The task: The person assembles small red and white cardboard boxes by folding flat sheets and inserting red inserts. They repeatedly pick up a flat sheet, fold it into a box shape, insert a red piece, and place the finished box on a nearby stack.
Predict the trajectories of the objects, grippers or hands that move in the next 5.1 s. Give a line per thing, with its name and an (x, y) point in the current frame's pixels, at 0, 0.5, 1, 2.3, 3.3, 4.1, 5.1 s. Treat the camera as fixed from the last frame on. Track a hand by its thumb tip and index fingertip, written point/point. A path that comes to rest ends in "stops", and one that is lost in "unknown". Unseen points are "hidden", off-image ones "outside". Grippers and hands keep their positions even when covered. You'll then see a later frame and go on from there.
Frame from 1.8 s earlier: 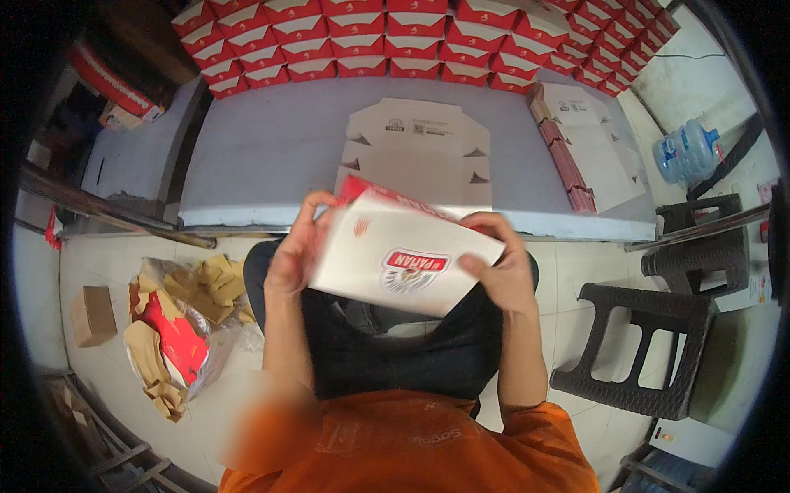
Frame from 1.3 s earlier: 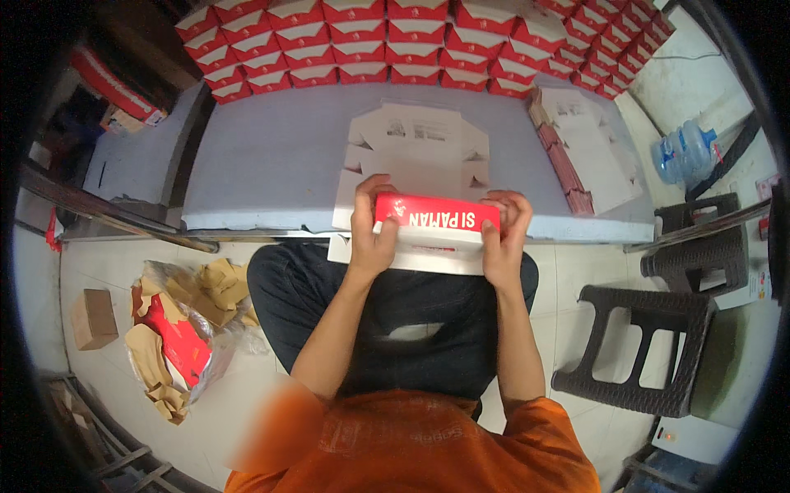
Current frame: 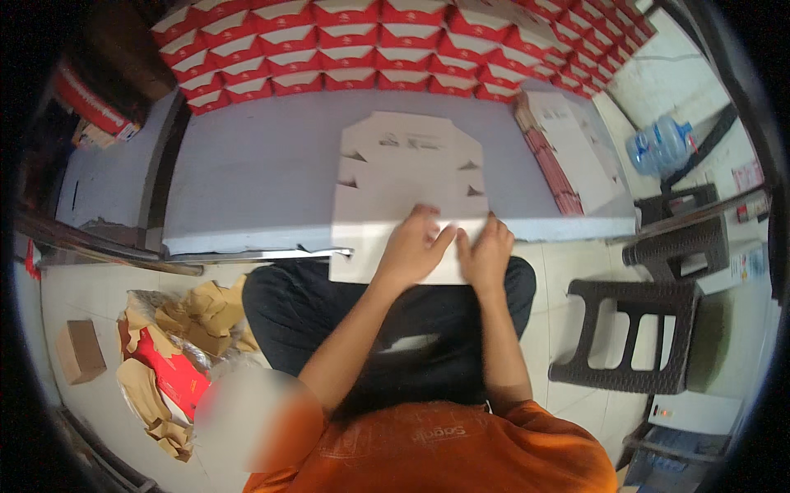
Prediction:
red and white cardboard box: (407, 197) (410, 200) (423, 171) (433, 276) (426, 228) (407, 244) (425, 323)
left hand: (451, 231)/(431, 214) (469, 217)/(441, 198) (458, 215)/(453, 198) (436, 323)/(445, 289) (418, 240)/(417, 214) (437, 248)/(431, 230) (426, 349)/(416, 233)
right hand: (464, 230)/(489, 208) (479, 273)/(482, 270) (484, 264)/(495, 252) (465, 312)/(481, 227) (456, 313)/(479, 272) (463, 269)/(457, 228) (443, 330)/(442, 265)

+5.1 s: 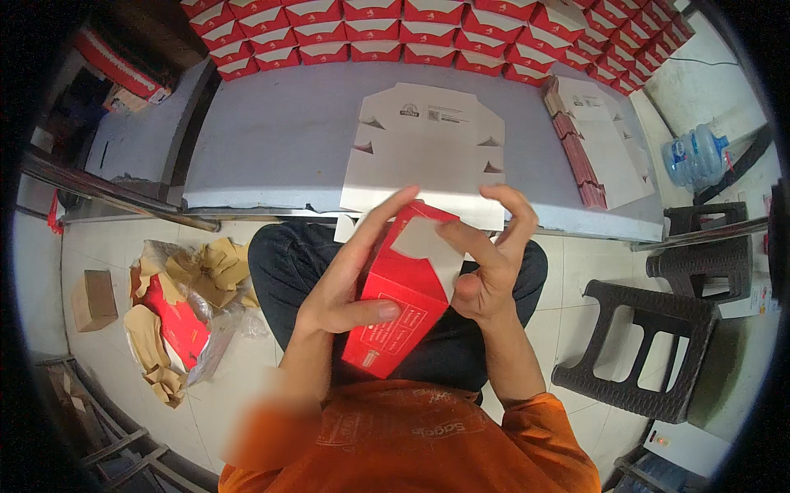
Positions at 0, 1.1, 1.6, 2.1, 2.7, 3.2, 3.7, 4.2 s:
red and white cardboard box: (405, 286) (443, 211) (446, 212) (359, 80) outside outside hidden hidden
red and white cardboard box: (423, 150) (423, 150) (423, 150) (423, 150) (423, 150) (434, 168) (442, 119) (463, 248)
left hand: (398, 312)/(409, 193) (416, 220)/(400, 185) (400, 204)/(399, 169) (283, 146)/(317, 149) (339, 263)/(340, 249) (483, 190)/(466, 179) (468, 212)/(457, 180) (413, 263)/(399, 270)
right hand: (423, 296)/(433, 228) (489, 209)/(498, 193) (493, 209)/(504, 187) (438, 109)/(423, 50) (450, 91)/(485, 55) (474, 249)/(498, 225) (481, 233)/(488, 216) (463, 248)/(472, 223)

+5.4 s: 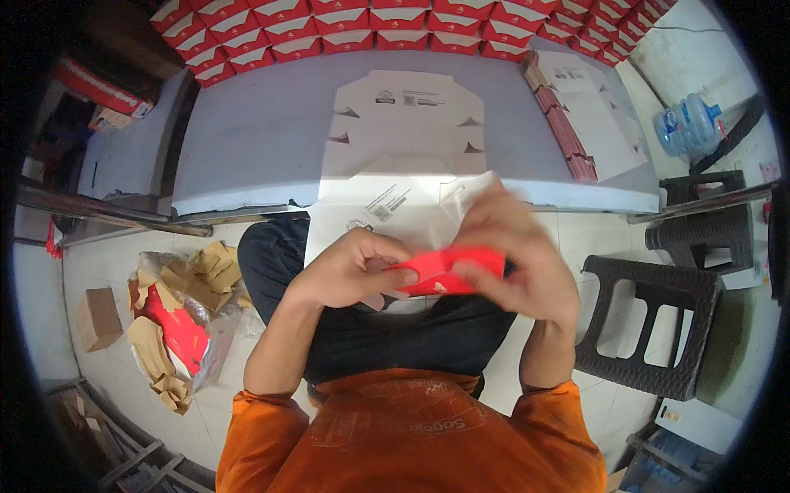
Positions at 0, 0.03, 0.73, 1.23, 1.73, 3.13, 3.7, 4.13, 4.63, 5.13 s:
red and white cardboard box: (407, 234) (408, 237) (386, 217) (385, 181) (338, 222) (420, 171) (422, 170) (422, 176) (470, 2) outside
red and white cardboard box: (405, 123) (405, 123) (405, 123) (405, 123) (405, 123) (405, 123) (405, 123) (405, 123) (405, 123) (403, 155)
left hand: (415, 278)/(424, 274) (416, 284)/(426, 278) (405, 201)/(413, 178) (430, 203)/(425, 174) (290, 270)/(310, 175) (392, 187)/(376, 164) (391, 180)/(384, 183) (383, 179)/(367, 153) (295, 132)/(299, 120) (363, 204)/(331, 169)
right hand: (467, 269)/(469, 242) (460, 289)/(455, 263) (443, 237)/(447, 208) (451, 225)/(440, 155) (446, 204)/(440, 197) (449, 196)/(464, 167) (465, 179)/(476, 157) (470, 179)/(487, 150) (521, 40)/(528, 45) outside

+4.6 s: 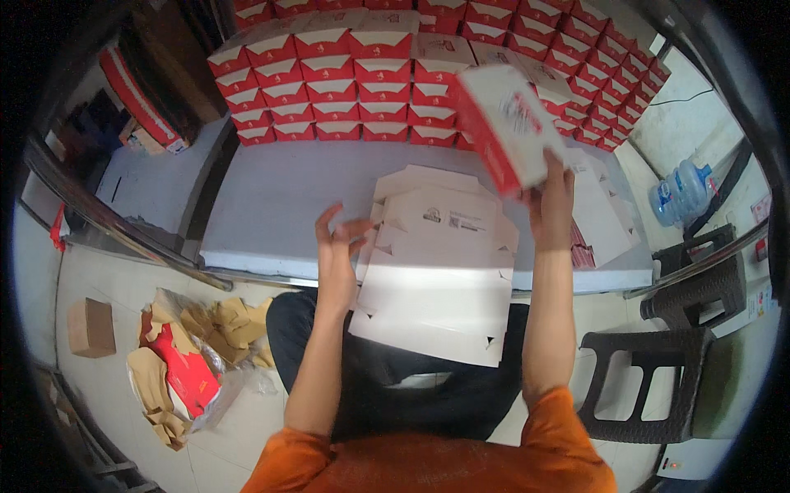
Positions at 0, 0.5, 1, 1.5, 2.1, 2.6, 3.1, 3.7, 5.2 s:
red and white cardboard box: (509, 127) (452, 39) hidden hidden hidden hidden hidden hidden hidden
red and white cardboard box: (437, 274) (440, 260) (437, 250) (432, 251) (441, 249) (455, 205) (461, 184) (452, 324) (451, 321)
left hand: (350, 224)/(348, 210) (393, 291)/(366, 256) (460, 277)/(432, 243) (494, 266)/(466, 236) (478, 263)/(474, 267) (487, 264)/(485, 242) (497, 305)/(499, 263) (435, 319)/(413, 322) (447, 364)/(449, 359)
right hand: (542, 155)/(546, 155) (457, 56)/(485, 41) (514, 231)/(519, 230) (512, 320)/(512, 319) (469, 311)/(500, 281) (495, 307)/(504, 289) (497, 301)/(514, 292) (471, 320)/(481, 294) (480, 353)/(479, 333)

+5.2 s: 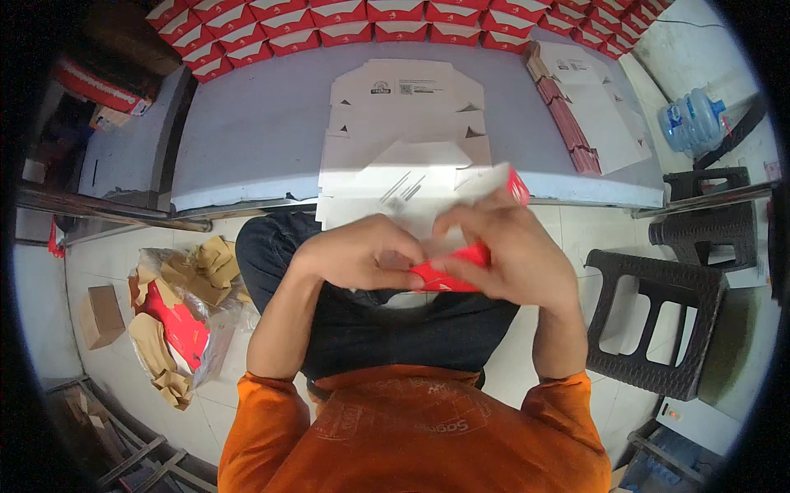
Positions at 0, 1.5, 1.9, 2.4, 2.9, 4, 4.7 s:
red and white cardboard box: (420, 222) (394, 167) (413, 196) (392, 241) (361, 213) outside hidden
left hand: (419, 276)/(422, 269) (427, 175)/(421, 152) (282, 285)/(307, 170) (393, 273)/(386, 154) (284, 240)/(323, 145) (502, 185)/(465, 142) (454, 148)/(462, 163)
right hand: (456, 261)/(451, 235) (449, 209)/(435, 148) (481, 185)/(482, 148) (432, 266)/(425, 198) (438, 232)/(440, 192) outside (474, 203)/(484, 186)

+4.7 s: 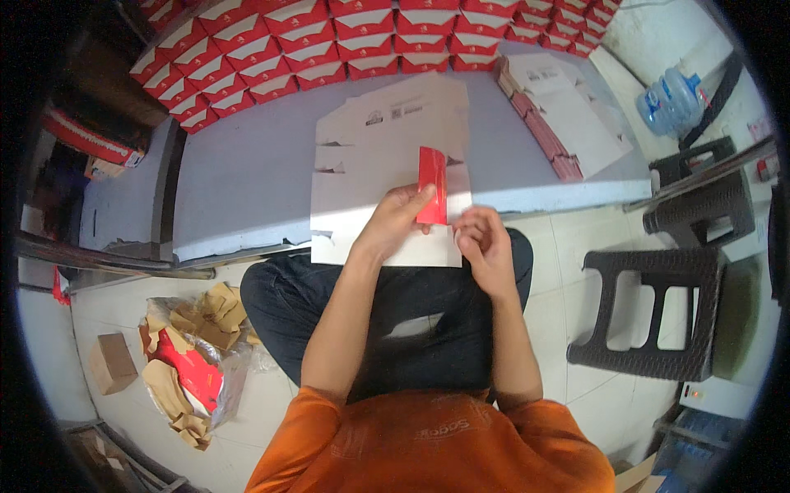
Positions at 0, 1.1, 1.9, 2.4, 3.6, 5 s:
red and white cardboard box: (393, 166) (376, 142) (388, 272) (396, 215) (353, 227) (330, 277)
left hand: (434, 185)/(444, 197) (380, 163)/(392, 159) (374, 265)/(358, 286) (344, 302)/(346, 270) (351, 218)/(355, 198) (306, 329)/(331, 213)
right hand: (459, 235)/(467, 217) (448, 227)/(461, 200) (429, 242)/(432, 218) (476, 245)/(485, 174) (401, 292)/(410, 247) (407, 237)/(403, 216)

